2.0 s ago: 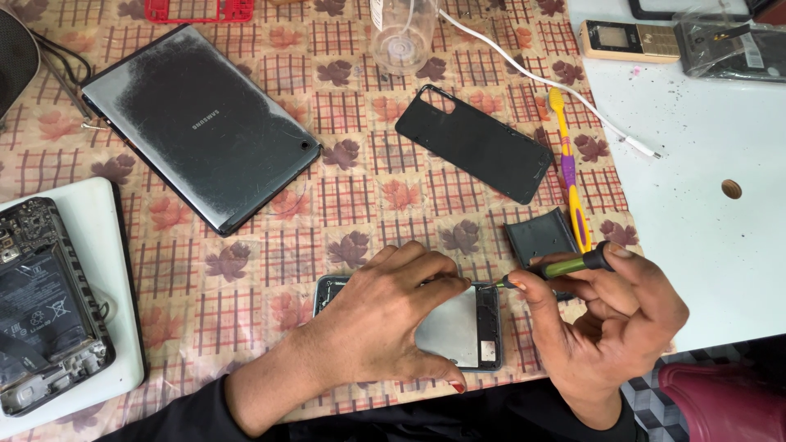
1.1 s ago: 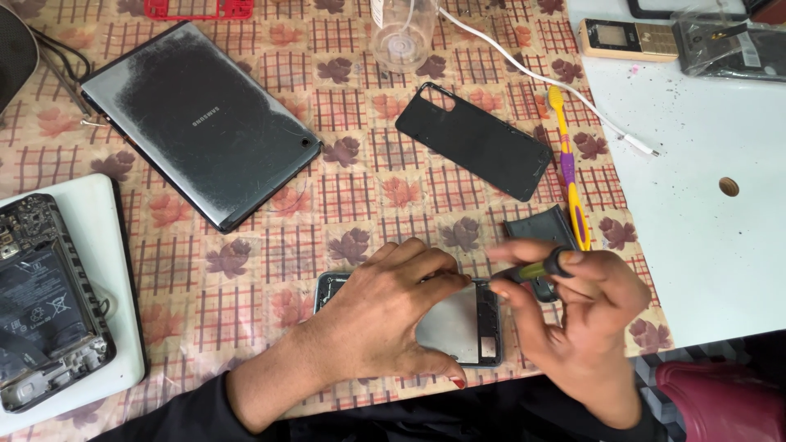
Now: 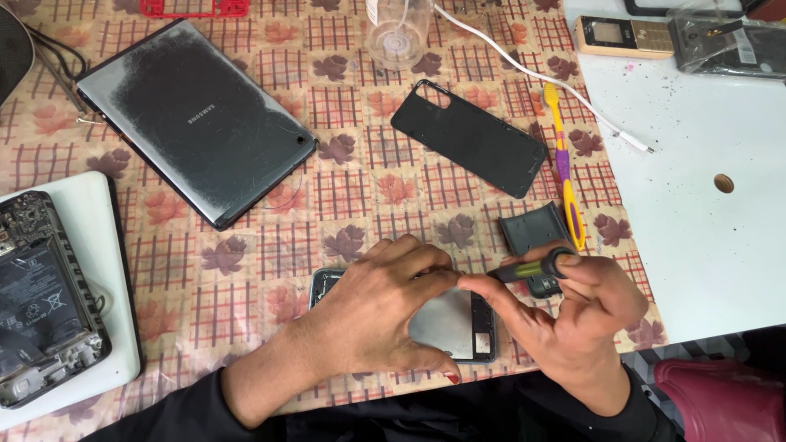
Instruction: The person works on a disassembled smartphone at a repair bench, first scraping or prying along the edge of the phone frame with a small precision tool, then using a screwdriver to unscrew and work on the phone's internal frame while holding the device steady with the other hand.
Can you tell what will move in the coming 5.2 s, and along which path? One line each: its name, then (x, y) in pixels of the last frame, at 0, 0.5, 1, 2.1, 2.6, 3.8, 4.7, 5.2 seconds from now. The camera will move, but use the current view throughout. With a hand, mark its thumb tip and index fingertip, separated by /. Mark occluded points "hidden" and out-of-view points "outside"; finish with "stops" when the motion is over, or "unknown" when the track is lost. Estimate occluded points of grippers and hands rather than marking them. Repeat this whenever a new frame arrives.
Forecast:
green and black precision screwdriver: (526, 270) (529, 264) (521, 280) (645, 220) (645, 227) (582, 277) (585, 276) (558, 290)
left hand: (444, 374)/(456, 283) (444, 374)/(458, 284) (442, 373)/(454, 285) (453, 390)/(463, 296) (458, 392)/(459, 292) (456, 387)/(472, 282) (458, 381)/(470, 286) (455, 324)/(450, 312)
right hand: (486, 283)/(545, 252) (507, 274)/(569, 253) (498, 294)/(559, 279) (610, 240)/(706, 208) (605, 242)/(707, 220) (543, 292)/(635, 251) (547, 294)/(647, 253) (521, 307)/(619, 266)

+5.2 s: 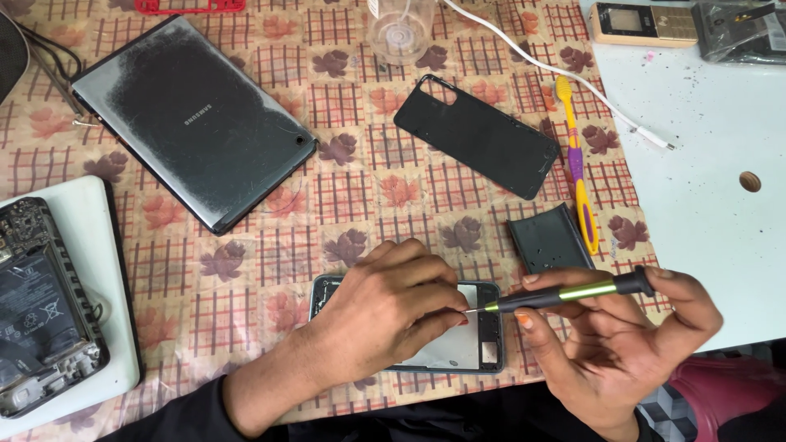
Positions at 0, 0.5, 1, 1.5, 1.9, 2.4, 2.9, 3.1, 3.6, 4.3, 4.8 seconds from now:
green and black precision screwdriver: (569, 293) (572, 304) (546, 323) (564, 319) (616, 289) (609, 289) (607, 288) (595, 285) (556, 264) (553, 300) (568, 276)
left hand: (461, 327)/(457, 314) (457, 322)/(455, 307) (456, 321)/(453, 307) (456, 329)/(456, 288) (463, 328)/(465, 289) (462, 327)/(465, 288) (463, 328)/(464, 291) stops
right hand: (530, 310)/(635, 270) (529, 314)/(614, 275) (501, 324)/(600, 311) (531, 340)/(605, 331) (572, 300)/(612, 282) (564, 295)/(670, 258) (569, 301)/(652, 267) (564, 304)/(618, 267) (539, 292)/(615, 242) (528, 296)/(606, 283) (536, 287)/(618, 264)

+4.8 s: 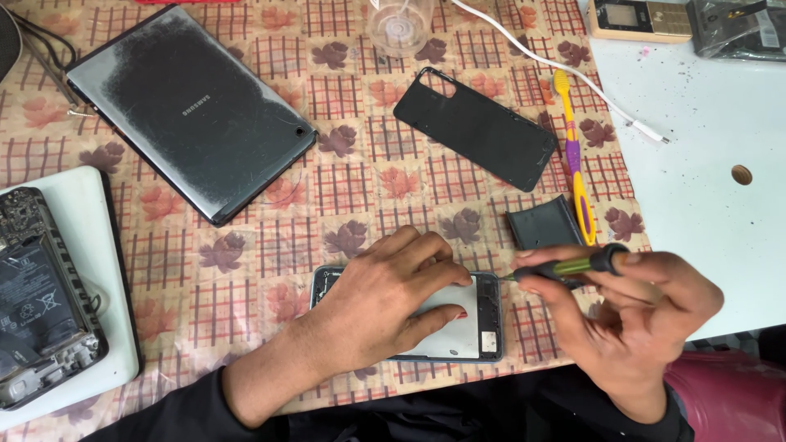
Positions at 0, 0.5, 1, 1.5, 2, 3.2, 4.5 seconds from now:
green and black precision screwdriver: (565, 268) (572, 263) (555, 266) (568, 279) (550, 284) (621, 243) (581, 297)
left hand: (459, 317)/(460, 287) (461, 318)/(461, 287) (458, 321)/(460, 289) (460, 320)/(459, 287) (453, 331)/(460, 286) (459, 377)/(474, 299) (463, 387)/(485, 265)
right hand: (533, 280)/(614, 256) (545, 278)/(625, 253) (526, 274)/(605, 252) (552, 268)/(622, 264) (517, 282)/(606, 255) (587, 258)/(688, 238) (544, 305)/(639, 272)

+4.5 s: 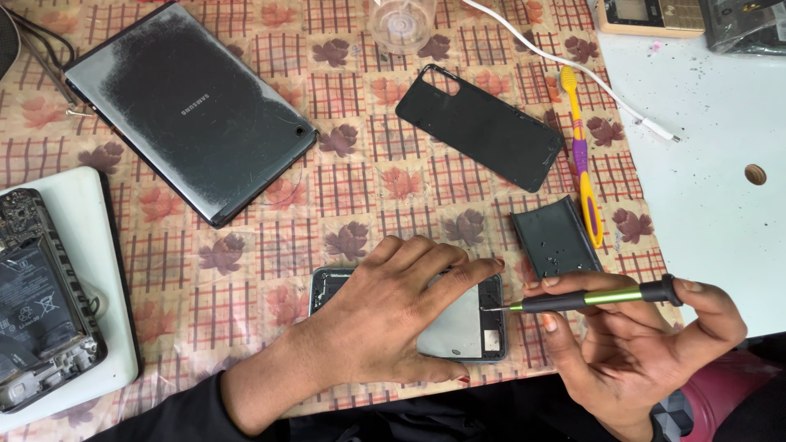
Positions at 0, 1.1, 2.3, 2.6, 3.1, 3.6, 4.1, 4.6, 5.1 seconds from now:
green and black precision screwdriver: (587, 298) (586, 292) (584, 301) (584, 305) (555, 308) (548, 316) (543, 301) (554, 308) (532, 305)
left hand: (466, 389)/(488, 265) (461, 380)/(480, 295) (462, 383)/(479, 295) (465, 386)/(479, 297) (463, 382)/(479, 295) (459, 380)/(477, 292) stops
right hand: (549, 307)/(647, 274) (547, 304)/(648, 265) (548, 311)/(611, 272) (546, 317)/(610, 291) (520, 321)/(622, 304) (533, 356)/(571, 331) (503, 299)/(582, 271) (508, 307)/(606, 303) (523, 319)/(559, 308)

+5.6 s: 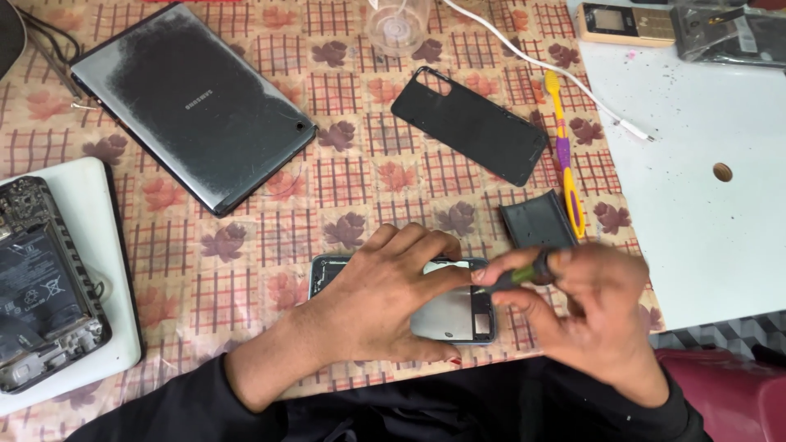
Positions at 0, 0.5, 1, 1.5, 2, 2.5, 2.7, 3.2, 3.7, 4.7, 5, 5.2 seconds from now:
green and black precision screwdriver: (519, 275) (532, 312) (528, 281) (540, 253) (529, 272) (540, 268) (544, 264) (539, 268) (532, 257) (520, 254) (520, 245) (520, 253)
left hand: (445, 361)/(467, 277) (445, 358)/(469, 275) (452, 359)/(467, 281) (463, 339)/(468, 282) (452, 322)/(468, 283) (455, 320)/(470, 283) (455, 321)/(468, 284) (462, 292)/(472, 281) stops
right hand: (502, 288)/(540, 236) (533, 304)/(588, 328) (493, 297)/(584, 276) (529, 271)/(591, 224) (519, 292)/(576, 251) (524, 286)/(592, 250) (532, 294)/(588, 247) (520, 311)/(593, 239) (529, 266)/(583, 222) (512, 277)/(571, 232) (527, 259)/(565, 219) (506, 272)/(561, 221)

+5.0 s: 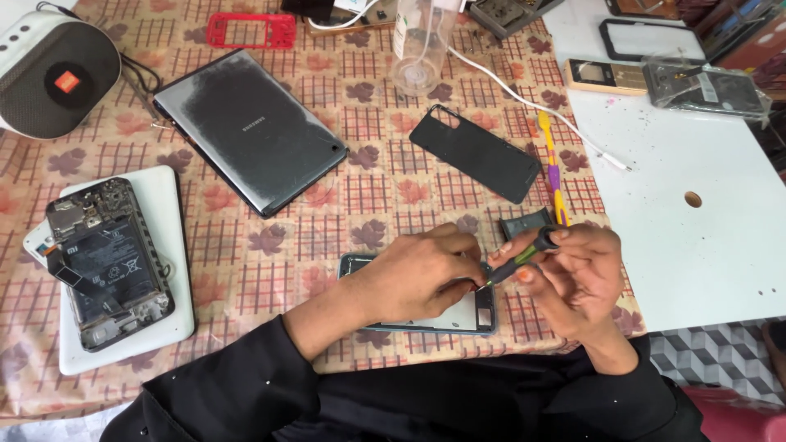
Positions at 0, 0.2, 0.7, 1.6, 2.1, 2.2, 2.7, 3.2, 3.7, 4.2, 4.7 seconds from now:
green and black precision screwdriver: (518, 260) (519, 267) (530, 284) (585, 283) (592, 296) (583, 295) (589, 311) (590, 313) (587, 315) (557, 346) (549, 339)
left hand: (469, 293)/(477, 285) (467, 298)/(477, 288) (477, 305)/(477, 288) (469, 320)/(463, 306) (476, 295)/(470, 273) (467, 301)/(459, 265) (472, 306)/(462, 266) (474, 307)/(462, 266) (476, 308)/(466, 267) (454, 368)/(496, 272) (456, 369)/(496, 276)
right hand: (525, 274)/(558, 236) (506, 286)/(554, 238) (519, 298)/(569, 261) (573, 290)/(648, 270) (582, 298)/(667, 288) (576, 299)/(662, 294) (583, 314)/(680, 317) (582, 312)/(679, 316) (581, 315)/(673, 322) (585, 349)/(558, 319) (542, 361)/(586, 320)

